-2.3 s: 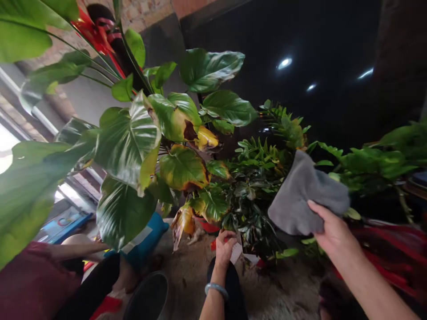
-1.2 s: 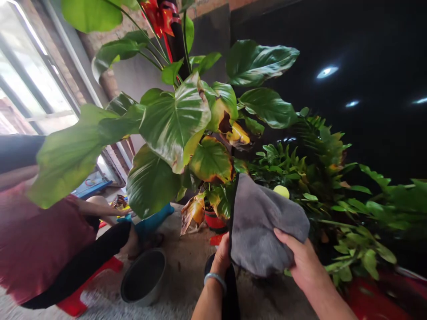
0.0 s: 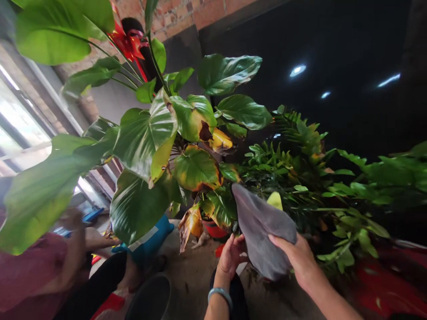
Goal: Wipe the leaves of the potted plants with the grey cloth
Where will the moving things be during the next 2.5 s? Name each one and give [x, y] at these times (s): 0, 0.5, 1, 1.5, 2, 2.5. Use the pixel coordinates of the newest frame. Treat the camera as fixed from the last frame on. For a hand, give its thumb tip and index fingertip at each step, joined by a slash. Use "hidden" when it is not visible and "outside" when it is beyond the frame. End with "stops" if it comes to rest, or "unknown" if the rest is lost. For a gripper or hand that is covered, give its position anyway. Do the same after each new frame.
grey cloth: [263, 230] [273, 218] [280, 228] [308, 236] [315, 273] [306, 279]
right hand: [271, 234]/[273, 227] [283, 226]/[284, 220] [287, 230]/[286, 223] [314, 230]/[313, 223] [324, 262]/[323, 257] [310, 271]/[313, 271]

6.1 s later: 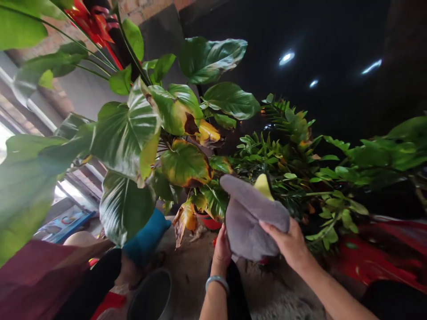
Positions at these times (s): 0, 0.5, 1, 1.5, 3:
grey cloth: [254, 219] [294, 205] [305, 213] hidden [281, 192]
right hand: [261, 219]/[263, 211] [296, 205]/[297, 199] [306, 220]/[307, 214] unknown

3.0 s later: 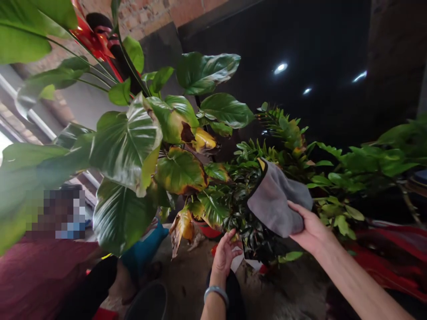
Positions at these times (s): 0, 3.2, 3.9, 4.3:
grey cloth: [278, 199] [277, 248] [302, 189] [284, 256]
right hand: [286, 206]/[286, 203] [284, 242]/[284, 238] [299, 192]/[305, 186] [288, 242]/[289, 240]

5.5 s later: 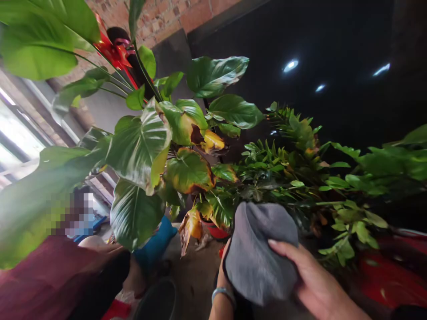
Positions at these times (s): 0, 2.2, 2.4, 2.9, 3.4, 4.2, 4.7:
grey cloth: [262, 250] [259, 246] [279, 224] [297, 197] [311, 204] [305, 279] [293, 275]
right hand: [270, 239]/[267, 236] [266, 238]/[268, 230] [284, 230]/[289, 224] [303, 208]/[308, 201] [314, 211]/[319, 204] [310, 290]/[312, 279] [305, 288]/[299, 279]

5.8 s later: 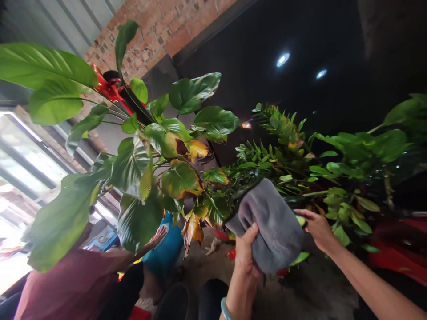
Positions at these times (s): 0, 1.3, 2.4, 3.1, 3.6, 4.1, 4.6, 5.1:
grey cloth: [268, 226] [285, 261] [271, 256] [241, 205] [223, 201] [218, 218] [224, 242] [255, 266]
left hand: [258, 227]/[251, 221] [265, 247]/[265, 240] [252, 244]/[254, 239] [228, 210]/[230, 208] [215, 208]/[215, 204] [207, 219]/[205, 219] [211, 237]/[212, 234] [238, 253]/[243, 251]
right hand: [292, 218]/[294, 214] [299, 225]/[294, 222] [297, 227]/[295, 225] [291, 226]/[292, 223] [293, 227]/[292, 224] [291, 226]/[291, 222] [293, 225]/[292, 222] [297, 227]/[294, 225]

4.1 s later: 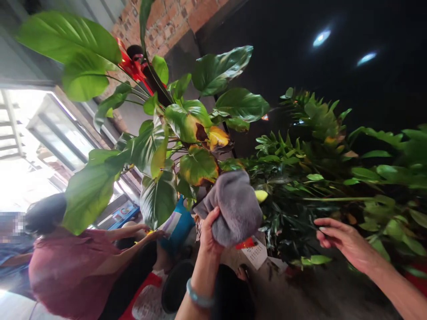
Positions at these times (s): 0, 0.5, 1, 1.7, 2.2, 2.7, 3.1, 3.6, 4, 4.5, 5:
grey cloth: [234, 208] [239, 233] [271, 263] [282, 203] [289, 228] [296, 253] [296, 268] [265, 249] [255, 215] [241, 197] [252, 186]
left hand: [222, 208]/[220, 207] [225, 226]/[226, 224] [254, 247]/[258, 246] [265, 202]/[266, 201] [273, 219]/[270, 213] [278, 235]/[274, 225] [282, 250]/[276, 240] [249, 235]/[247, 228] [246, 213]/[248, 212] [234, 206]/[235, 205] [242, 188]/[243, 185]
right hand: [317, 229]/[316, 225] [320, 228]/[318, 224] [323, 231]/[319, 228] [332, 232]/[329, 230] [330, 237]/[327, 236] [330, 230]/[329, 226] [330, 232]/[331, 227] [331, 247]/[333, 242] [315, 238]/[320, 233] [299, 236]/[303, 229] [300, 244]/[305, 236]

